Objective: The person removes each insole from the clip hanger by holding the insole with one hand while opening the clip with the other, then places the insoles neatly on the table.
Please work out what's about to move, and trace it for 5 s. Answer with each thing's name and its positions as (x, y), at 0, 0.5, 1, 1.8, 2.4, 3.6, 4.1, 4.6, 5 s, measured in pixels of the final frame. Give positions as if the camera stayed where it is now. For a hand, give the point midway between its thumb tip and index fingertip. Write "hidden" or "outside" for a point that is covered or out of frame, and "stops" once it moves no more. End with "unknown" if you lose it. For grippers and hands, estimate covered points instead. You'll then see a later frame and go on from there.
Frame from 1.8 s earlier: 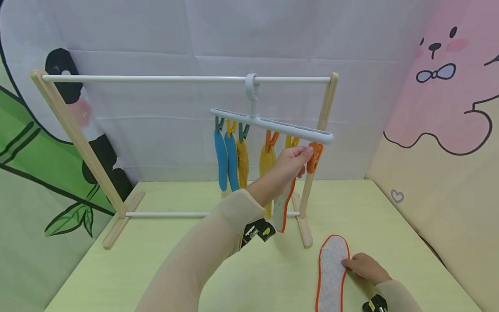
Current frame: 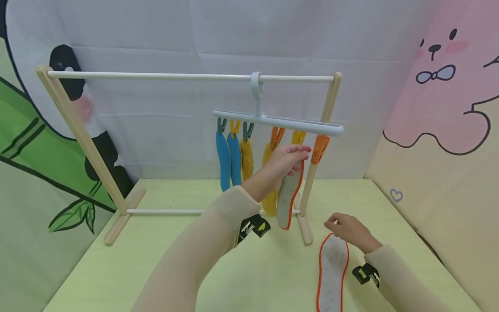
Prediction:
gray insole with orange trim: (288, 192) (291, 187) (294, 184) (298, 199) (293, 204) stops
left hand: (303, 152) (298, 154) (294, 153) (286, 145) (288, 142) (289, 140) (293, 139) stops
right hand: (317, 226) (300, 193) (293, 182) (296, 188) (293, 192) (287, 185) (288, 184) (290, 186) (291, 188)

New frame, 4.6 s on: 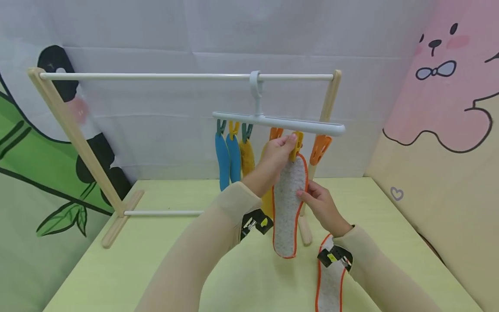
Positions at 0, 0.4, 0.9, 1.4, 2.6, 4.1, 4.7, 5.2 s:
gray insole with orange trim: (288, 205) (288, 206) (285, 205) (285, 205) (288, 209) (292, 213) (297, 212) (299, 218)
right hand: (288, 187) (288, 189) (285, 189) (286, 190) (289, 195) (292, 200) (296, 200) (299, 202)

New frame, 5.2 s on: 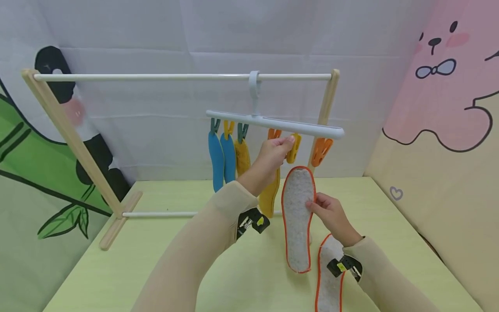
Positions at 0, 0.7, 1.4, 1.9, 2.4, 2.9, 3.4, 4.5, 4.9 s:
gray insole with orange trim: (298, 218) (302, 226) (306, 236) (310, 241) (313, 245) (313, 251) (316, 255) (330, 260) (333, 263)
right hand: (298, 202) (303, 209) (306, 219) (310, 220) (314, 226) (312, 231) (316, 234) (324, 236) (327, 240)

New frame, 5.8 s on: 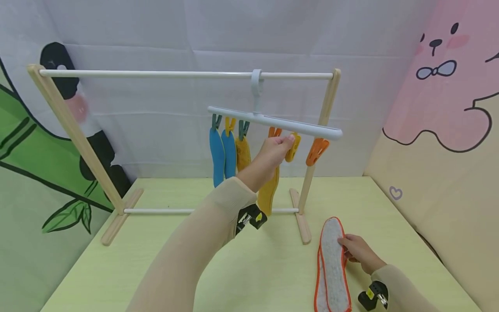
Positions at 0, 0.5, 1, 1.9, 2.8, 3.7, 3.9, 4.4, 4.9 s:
yellow insole: (268, 189) (268, 189) (268, 189) (268, 189) (281, 177) (283, 171) (283, 171) (292, 175) (294, 180)
pale blue clip hanger with colored clips: (259, 119) (260, 118) (262, 118) (265, 119) (267, 116) stops
left hand: (289, 142) (291, 140) (293, 139) (292, 138) (286, 146) (269, 135) (269, 137) (274, 141) (278, 143)
right hand: (331, 242) (333, 247) (336, 252) (333, 242) (317, 226) (312, 215) (309, 210) (306, 195) (295, 194)

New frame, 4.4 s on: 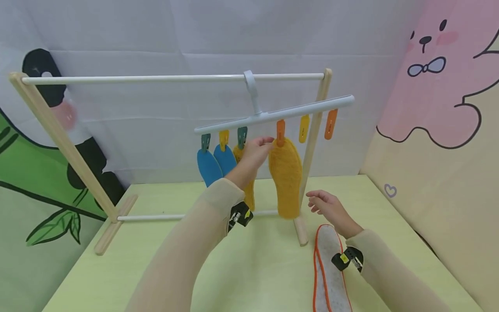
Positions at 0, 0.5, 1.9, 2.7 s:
yellow insole: (286, 177) (289, 181) (285, 191) (284, 193)
left hand: (267, 143) (272, 144) (269, 132) (274, 134)
right hand: (301, 196) (291, 195) (286, 206) (285, 207)

